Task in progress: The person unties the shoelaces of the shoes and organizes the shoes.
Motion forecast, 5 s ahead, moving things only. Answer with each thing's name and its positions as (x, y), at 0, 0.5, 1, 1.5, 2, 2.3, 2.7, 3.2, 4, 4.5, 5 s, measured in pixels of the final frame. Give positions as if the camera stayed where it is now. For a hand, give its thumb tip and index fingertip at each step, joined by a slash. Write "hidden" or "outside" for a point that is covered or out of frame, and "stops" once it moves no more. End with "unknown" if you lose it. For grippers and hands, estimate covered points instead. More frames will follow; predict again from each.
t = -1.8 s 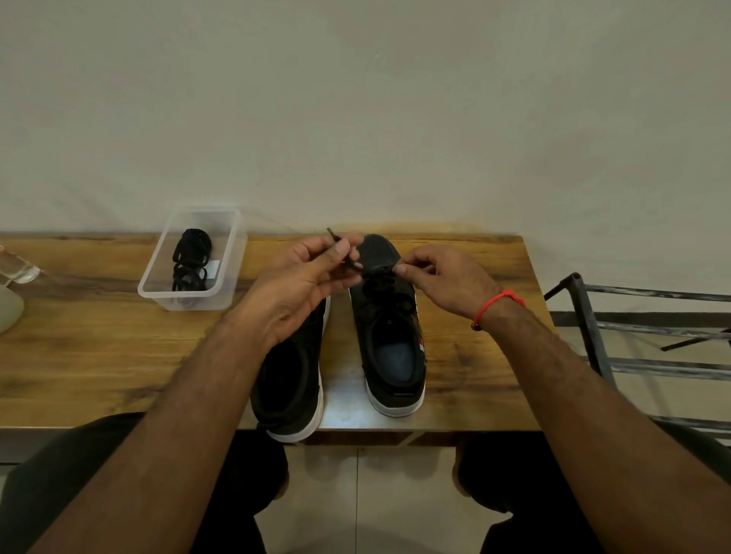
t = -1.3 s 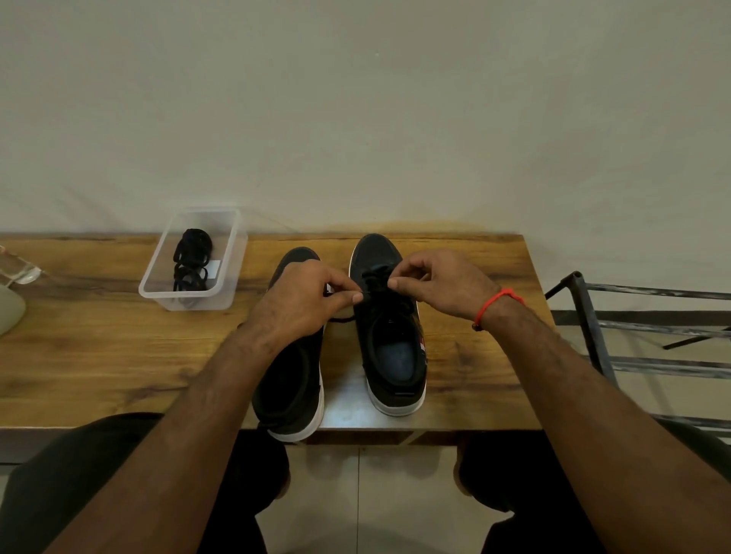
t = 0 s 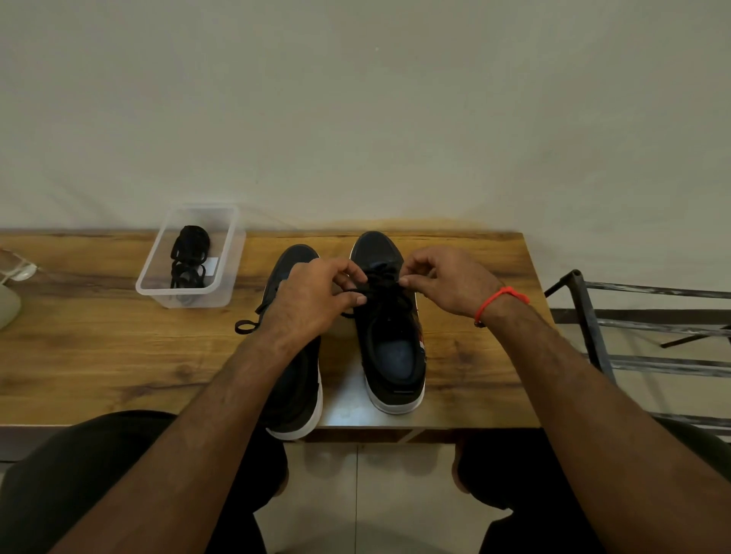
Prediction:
left hand: (367, 298)/(367, 280) (349, 272)/(365, 256) (370, 284)/(383, 275) (362, 280)/(367, 276) (371, 285)/(370, 282) (368, 292)/(374, 286) (369, 289)/(372, 285) (373, 292)/(378, 277) (358, 286)/(358, 285) (368, 290)/(372, 283) (368, 284)/(365, 281)
right hand: (400, 277)/(400, 279) (439, 268)/(444, 274) (380, 306)/(397, 302) (399, 301)/(409, 301) (397, 301)/(406, 300) (397, 301)/(406, 301) (392, 299)/(402, 301) (395, 296)/(403, 299) (409, 311)/(421, 320) (394, 301)/(404, 306) (397, 303)/(415, 314)

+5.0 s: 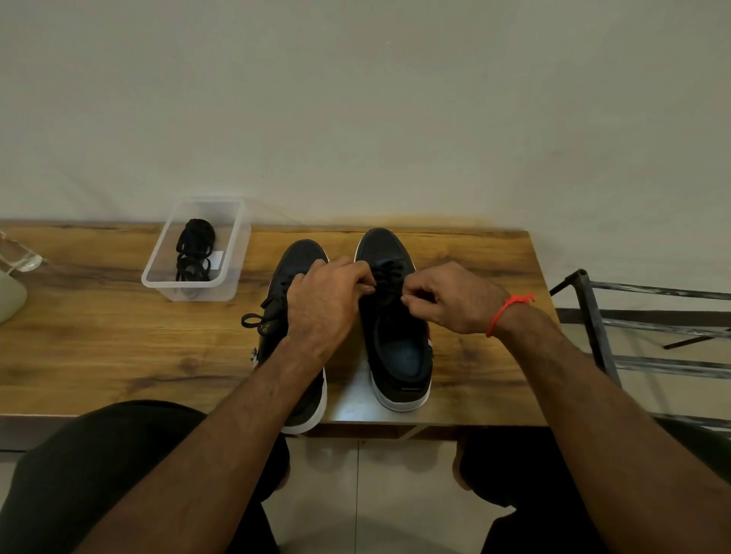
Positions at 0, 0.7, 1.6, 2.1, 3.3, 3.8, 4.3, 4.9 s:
black sneaker with white sole: (395, 320) (398, 322) (398, 323) (397, 323) (390, 333) (371, 302) stops
black sneaker with white sole: (288, 336) (288, 336) (288, 336) (288, 336) (315, 336) (308, 301) stops
left hand: (374, 280)/(371, 276) (402, 272)/(376, 288) (387, 293)/(382, 290) (393, 307)/(385, 284) (291, 338)/(299, 303) (286, 303)/(299, 276) (264, 279)/(250, 256) (225, 293)/(211, 248)
right hand: (404, 299)/(421, 310) (417, 295)/(423, 306) (400, 314)/(403, 285) (397, 317)/(401, 283) (414, 342)/(416, 272) (393, 308)/(388, 251) (356, 299)/(388, 246) (322, 345)/(356, 267)

